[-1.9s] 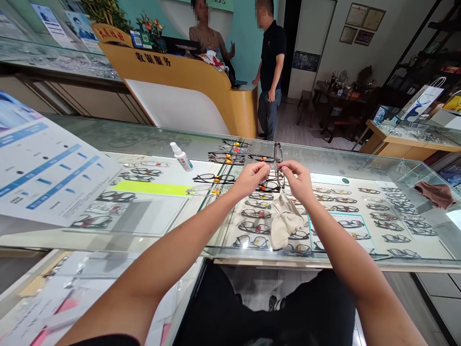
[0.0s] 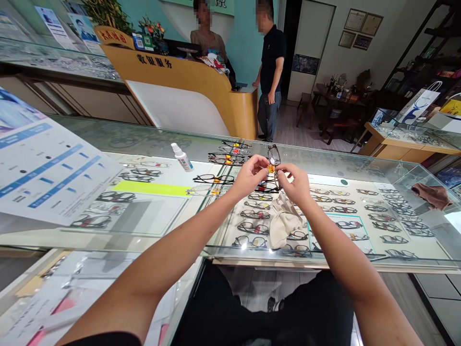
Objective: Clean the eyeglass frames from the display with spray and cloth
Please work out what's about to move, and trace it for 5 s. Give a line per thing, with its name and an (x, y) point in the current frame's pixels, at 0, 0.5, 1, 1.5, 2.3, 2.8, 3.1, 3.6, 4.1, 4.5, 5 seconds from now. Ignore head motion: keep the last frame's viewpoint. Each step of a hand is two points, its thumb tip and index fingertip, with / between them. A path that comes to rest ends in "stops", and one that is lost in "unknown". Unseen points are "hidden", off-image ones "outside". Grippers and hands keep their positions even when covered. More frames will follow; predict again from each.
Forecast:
dark round-rimmed eyeglasses with orange tag: (274, 166) (271, 168) (270, 170) (275, 170) (276, 173) (272, 170) (278, 165) (291, 160) (299, 153) (307, 151) (315, 151)
left hand: (270, 171)/(268, 165) (272, 173)/(273, 168) (268, 173)/(270, 170) (268, 174)/(272, 172) (249, 157)/(255, 158) (245, 152)/(246, 147) (264, 166)/(269, 161) (274, 173)/(273, 171) (255, 155)/(251, 143) (198, 141)/(175, 135) (186, 145)/(170, 137)
right hand: (278, 171)/(273, 171) (275, 174)/(271, 174) (274, 174)/(270, 177) (275, 173)/(281, 172) (277, 175)/(282, 176) (271, 175)/(282, 176) (278, 167)/(282, 169) (290, 160)/(292, 162) (299, 154)/(300, 157) (306, 151)/(308, 154) (317, 148)/(316, 151)

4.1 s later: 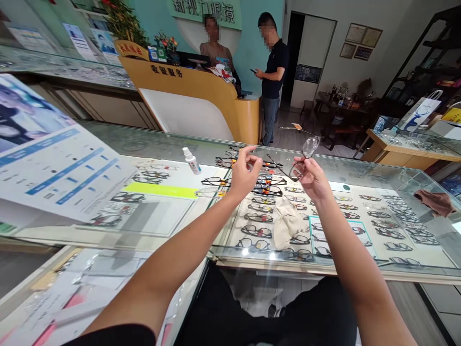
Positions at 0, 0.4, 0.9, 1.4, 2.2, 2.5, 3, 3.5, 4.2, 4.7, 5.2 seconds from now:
dark round-rimmed eyeglasses with orange tag: (303, 159) (311, 157) (318, 156) (319, 156) (304, 161) (303, 161) (303, 162) (293, 169) (282, 175) (284, 173) (290, 169)
small white spray bottle: (192, 161) (192, 161) (191, 160) (203, 149) (266, 171) (268, 178) (272, 176) (267, 175) (264, 177) (267, 176) (248, 157)
left hand: (261, 159)/(258, 148) (207, 146)/(187, 140) (197, 149)/(182, 141) (205, 138)/(202, 135) (272, 167)/(261, 160) (270, 160)/(271, 162) (276, 175)/(276, 163) (267, 156)/(269, 174) (272, 163)/(266, 177) (273, 167)/(267, 179) (256, 154)/(252, 161)
right hand: (304, 159)/(304, 162) (310, 157)/(312, 159) (320, 153)/(319, 157) (323, 152)/(320, 156) (306, 159)/(307, 162) (305, 159)/(306, 163) (305, 159)/(306, 163) (291, 166)/(294, 172) (278, 176)/(283, 179) (282, 173)/(286, 177) (290, 167)/(294, 172)

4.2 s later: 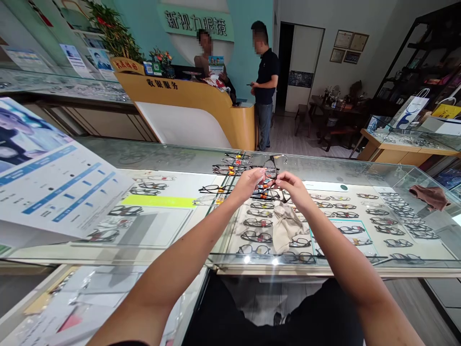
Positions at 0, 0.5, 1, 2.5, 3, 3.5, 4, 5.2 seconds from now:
dark round-rimmed eyeglasses with orange tag: (277, 179) (278, 177) (285, 173) (296, 164) (299, 163) (297, 164) (295, 165) (285, 172)
small white spray bottle: (259, 182) (262, 181) (243, 163) (189, 170) stops
beige cleaning cloth: (288, 226) (288, 226) (288, 226) (288, 226) (288, 226) (288, 226) (287, 227) (263, 204)
left hand: (266, 167)/(262, 181) (268, 171)/(263, 183) (251, 160)/(247, 166) (201, 151)/(200, 141) (275, 196)/(272, 199) (275, 204)/(276, 203) (278, 224)/(276, 222) (276, 173)/(267, 179)
right hand: (273, 180)/(278, 182) (277, 176)/(281, 180) (285, 170)/(289, 175) (297, 163)/(302, 168) (300, 161)/(304, 167) (297, 161)/(302, 168) (296, 161)/(300, 168) (288, 171)/(290, 175)

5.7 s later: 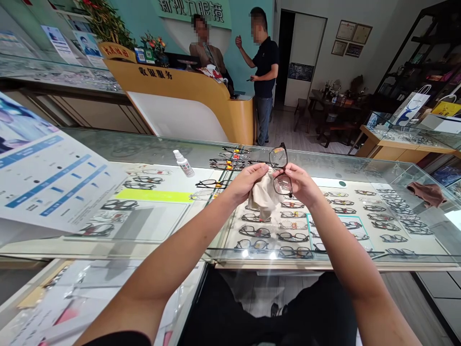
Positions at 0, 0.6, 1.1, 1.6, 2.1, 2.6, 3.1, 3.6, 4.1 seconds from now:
dark round-rimmed eyeglasses with orange tag: (280, 170) (276, 179) (281, 170) (282, 167) (278, 168) (278, 167) (275, 162) (273, 163) (277, 166)
beige cleaning cloth: (263, 195) (260, 194) (263, 194) (269, 194) (274, 194) (271, 192) (272, 188) (266, 184) (270, 181)
left hand: (271, 166)/(268, 172) (269, 163)/(271, 172) (272, 170)/(263, 174) (276, 176)/(273, 173) (285, 186)/(280, 183) (284, 181)/(279, 178) (274, 169)/(272, 178) (266, 166)/(263, 173) (275, 170)/(272, 169)
right hand: (284, 169)/(286, 174) (280, 178)/(282, 179) (282, 169)/(284, 174) (278, 167)/(283, 171) (279, 169)/(281, 171) (278, 169)/(279, 174) (264, 181)/(273, 166) (271, 175)/(271, 178) (277, 169)/(274, 170)

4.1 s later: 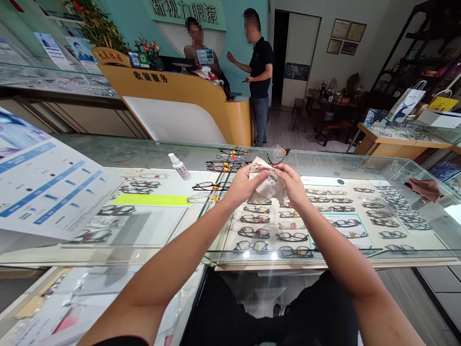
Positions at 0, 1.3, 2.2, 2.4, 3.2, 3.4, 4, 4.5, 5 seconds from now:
dark round-rimmed eyeglasses with orange tag: (273, 166) (272, 167) (276, 167) (275, 165) (269, 171) (270, 174) (271, 178) stops
left hand: (271, 170)/(269, 170) (271, 171)/(268, 169) (273, 174)/(275, 178) (277, 181)/(274, 175) (255, 159)/(261, 170) (264, 167)/(265, 170) (265, 171)/(264, 171) (261, 167)/(262, 175) (257, 159)/(260, 170)
right hand: (273, 170)/(271, 170) (267, 172)/(261, 170) (276, 166)/(271, 170) (276, 166)/(270, 168) (269, 175)/(268, 179) (267, 176)/(270, 184) (267, 177)/(267, 185) (267, 179)/(270, 188) (264, 179)/(271, 187)

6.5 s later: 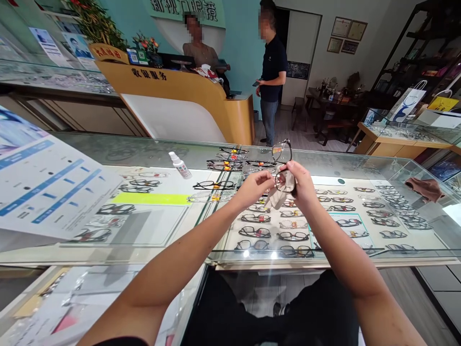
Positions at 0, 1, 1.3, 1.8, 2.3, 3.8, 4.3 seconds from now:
dark round-rimmed eyeglasses with orange tag: (285, 167) (270, 167) (259, 147) (275, 85) (277, 89) (279, 87) (277, 82)
beige cleaning cloth: (278, 192) (307, 180) (306, 179) (340, 132) (343, 140) (334, 127) (332, 139)
left hand: (282, 183)/(274, 186) (267, 169)/(248, 149) (256, 150)/(227, 127) (270, 99)/(215, 50) (265, 108)/(230, 67) (262, 108)/(239, 74) (277, 104)/(227, 54)
right hand: (282, 163)/(279, 173) (316, 143)/(323, 165) (304, 144)/(304, 152) (304, 111)/(323, 86) (311, 116)/(315, 102) (293, 108)/(322, 80) (310, 97)/(306, 96)

